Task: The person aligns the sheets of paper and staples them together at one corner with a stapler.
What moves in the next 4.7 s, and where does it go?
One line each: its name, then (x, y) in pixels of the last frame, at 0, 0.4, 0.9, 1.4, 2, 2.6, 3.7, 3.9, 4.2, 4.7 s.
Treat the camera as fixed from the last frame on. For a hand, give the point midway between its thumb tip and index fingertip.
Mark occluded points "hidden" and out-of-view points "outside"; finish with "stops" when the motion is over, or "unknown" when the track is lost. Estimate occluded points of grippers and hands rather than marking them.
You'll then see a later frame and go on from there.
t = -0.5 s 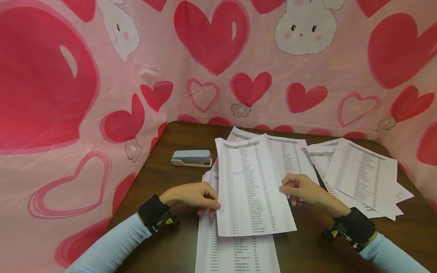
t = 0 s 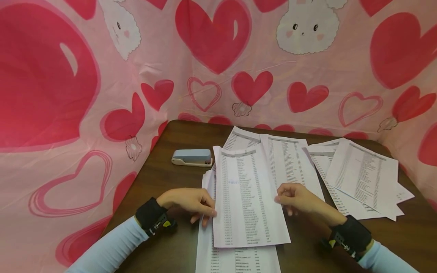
printed paper sheet with blue mark: (247, 196) (245, 203) (241, 211) (241, 216) (238, 218) (238, 216) stops
left hand: (208, 222) (204, 228) (201, 236) (198, 242) (199, 222) (204, 209) (245, 189) (255, 183) (273, 180) (295, 182)
right hand: (275, 203) (273, 208) (272, 215) (271, 221) (268, 218) (267, 216) (297, 178) (305, 175) (314, 171) (328, 166)

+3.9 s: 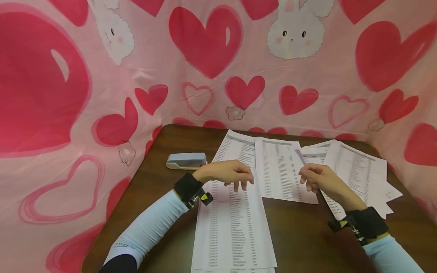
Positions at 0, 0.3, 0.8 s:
left hand: (250, 184) (267, 181) (289, 182)
right hand: (298, 175) (308, 171) (321, 166)

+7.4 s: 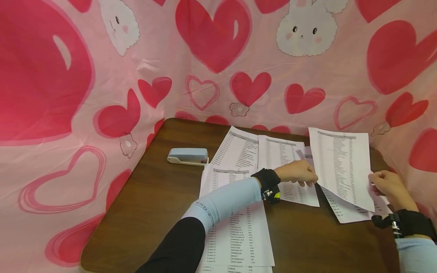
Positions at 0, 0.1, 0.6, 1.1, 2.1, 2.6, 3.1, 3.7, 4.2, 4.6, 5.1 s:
paper sheet with faint printed list: (341, 165) (340, 164) (333, 160) (324, 157) (302, 151) (289, 150) (278, 150) (267, 152) (254, 155) (247, 159) (240, 164)
left hand: (313, 183) (313, 183) (307, 181) (297, 180) (270, 178) (257, 180) (248, 183) (233, 184) (220, 188) (212, 190) (206, 196)
right hand: (372, 178) (371, 177) (363, 171) (352, 165) (333, 158) (320, 156) (308, 156) (297, 157) (283, 159) (275, 162) (266, 165)

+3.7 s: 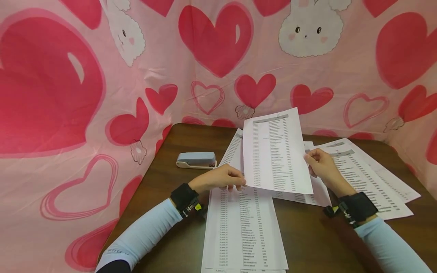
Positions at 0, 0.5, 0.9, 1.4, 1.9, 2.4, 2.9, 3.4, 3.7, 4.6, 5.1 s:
paper sheet with faint printed list: (275, 153) (261, 156) (255, 160) (248, 166) (243, 172) (243, 182) (243, 181) (240, 183) (242, 190) (249, 206) (249, 206)
left hand: (242, 186) (229, 191) (221, 193) (215, 199) (211, 208) (207, 207) (204, 176) (208, 177) (209, 180) (242, 174) (271, 178)
right hand: (305, 157) (291, 159) (283, 162) (274, 166) (269, 170) (268, 176) (269, 167) (263, 169) (265, 174) (294, 162) (309, 157)

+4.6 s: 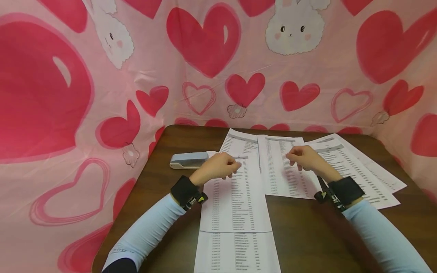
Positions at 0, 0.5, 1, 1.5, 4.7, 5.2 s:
paper sheet with bold printed list: (349, 171) (349, 171) (349, 171) (349, 171) (332, 169) (332, 166)
left hand: (234, 172) (263, 174) (281, 176) (299, 182) (316, 183) (312, 179)
right hand: (285, 158) (300, 153) (309, 150) (323, 152) unknown

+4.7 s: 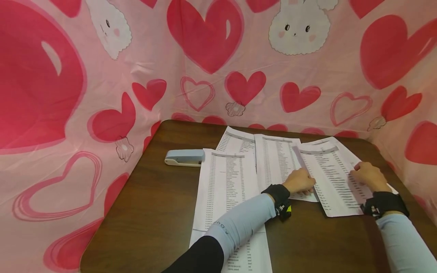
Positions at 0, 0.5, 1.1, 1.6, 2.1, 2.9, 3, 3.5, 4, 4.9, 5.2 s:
paper sheet with bold printed list: (333, 177) (333, 174) (327, 165) (322, 156) (313, 151) (295, 150) (293, 150) (281, 149) (270, 151) (254, 159) (249, 162)
left hand: (312, 186) (308, 182) (300, 171) (290, 157) (278, 151) (261, 152) (258, 152) (247, 154) (236, 157) (221, 165) (216, 169)

